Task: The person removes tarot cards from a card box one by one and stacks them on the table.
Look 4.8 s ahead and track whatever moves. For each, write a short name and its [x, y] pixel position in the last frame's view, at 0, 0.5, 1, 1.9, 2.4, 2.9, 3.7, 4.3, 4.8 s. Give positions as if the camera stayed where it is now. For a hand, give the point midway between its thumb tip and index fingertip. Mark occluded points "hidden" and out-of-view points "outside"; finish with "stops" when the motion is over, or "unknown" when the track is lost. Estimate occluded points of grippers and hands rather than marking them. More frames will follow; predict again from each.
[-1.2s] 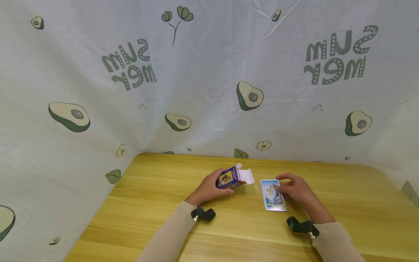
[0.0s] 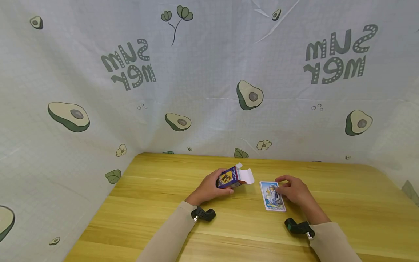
right hand: [286, 187] [285, 187] [286, 187] [271, 176] [261, 173] [259, 172] [251, 175] stops

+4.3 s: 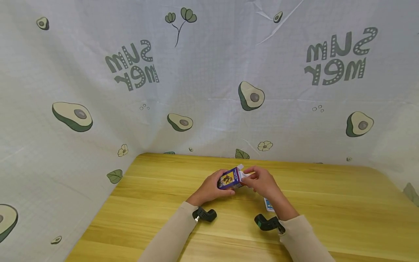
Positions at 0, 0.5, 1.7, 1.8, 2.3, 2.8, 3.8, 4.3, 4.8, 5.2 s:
white tarot card with a yellow coin: hidden hidden [243, 175] [244, 175] [246, 174] [250, 174] [260, 172] [267, 174] [273, 178] [278, 181]
right hand: [252, 177] [251, 177] [257, 175] [257, 175] [263, 174] [269, 173] [284, 172] [292, 173] [295, 175] [295, 176]

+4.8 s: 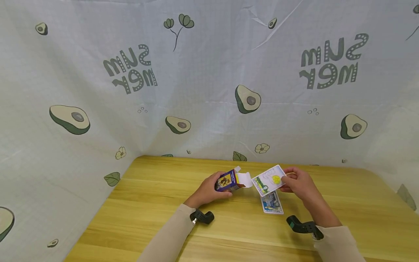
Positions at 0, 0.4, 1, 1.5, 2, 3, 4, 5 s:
white tarot card with a yellow coin: [270, 180] [274, 183] [275, 189] [275, 192] [275, 194] [271, 196] stops
right hand: [291, 177] [291, 178] [290, 179] [289, 182] [286, 181] [284, 184] [284, 186] [283, 189]

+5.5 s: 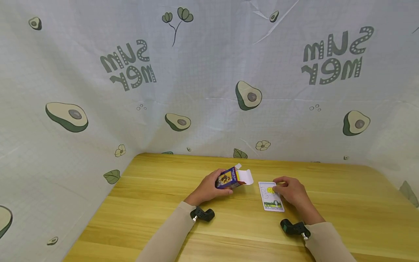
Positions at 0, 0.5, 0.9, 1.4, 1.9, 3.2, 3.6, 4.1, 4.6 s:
right hand: [284, 187] [284, 187] [284, 188] [284, 188] [284, 188] [268, 176] [262, 174] [253, 177] [249, 180]

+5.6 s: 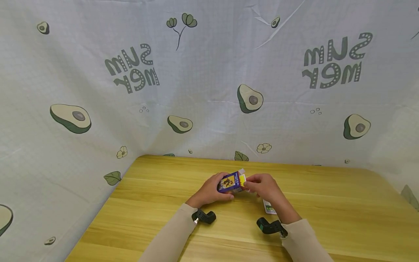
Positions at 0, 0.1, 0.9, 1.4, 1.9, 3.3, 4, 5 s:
yellow tarot card with a dark-robed figure: [242, 180] [242, 180] [245, 179] [247, 178] [253, 178] [266, 177] [274, 180] [279, 188]
right hand: [254, 184] [254, 184] [260, 180] [267, 178] [275, 178] [291, 177] stops

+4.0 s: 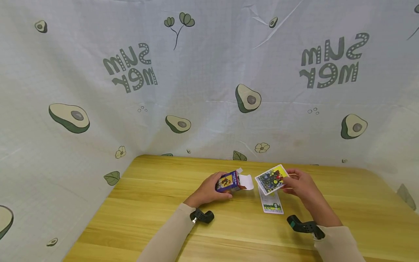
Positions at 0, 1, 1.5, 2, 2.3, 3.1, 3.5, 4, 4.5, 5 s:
yellow tarot card with a dark-robed figure: [272, 180] [277, 188] [274, 191] [272, 195] [271, 196] [271, 197] stops
right hand: [292, 176] [291, 176] [287, 180] [284, 184] [284, 185] [284, 187] [284, 188] stops

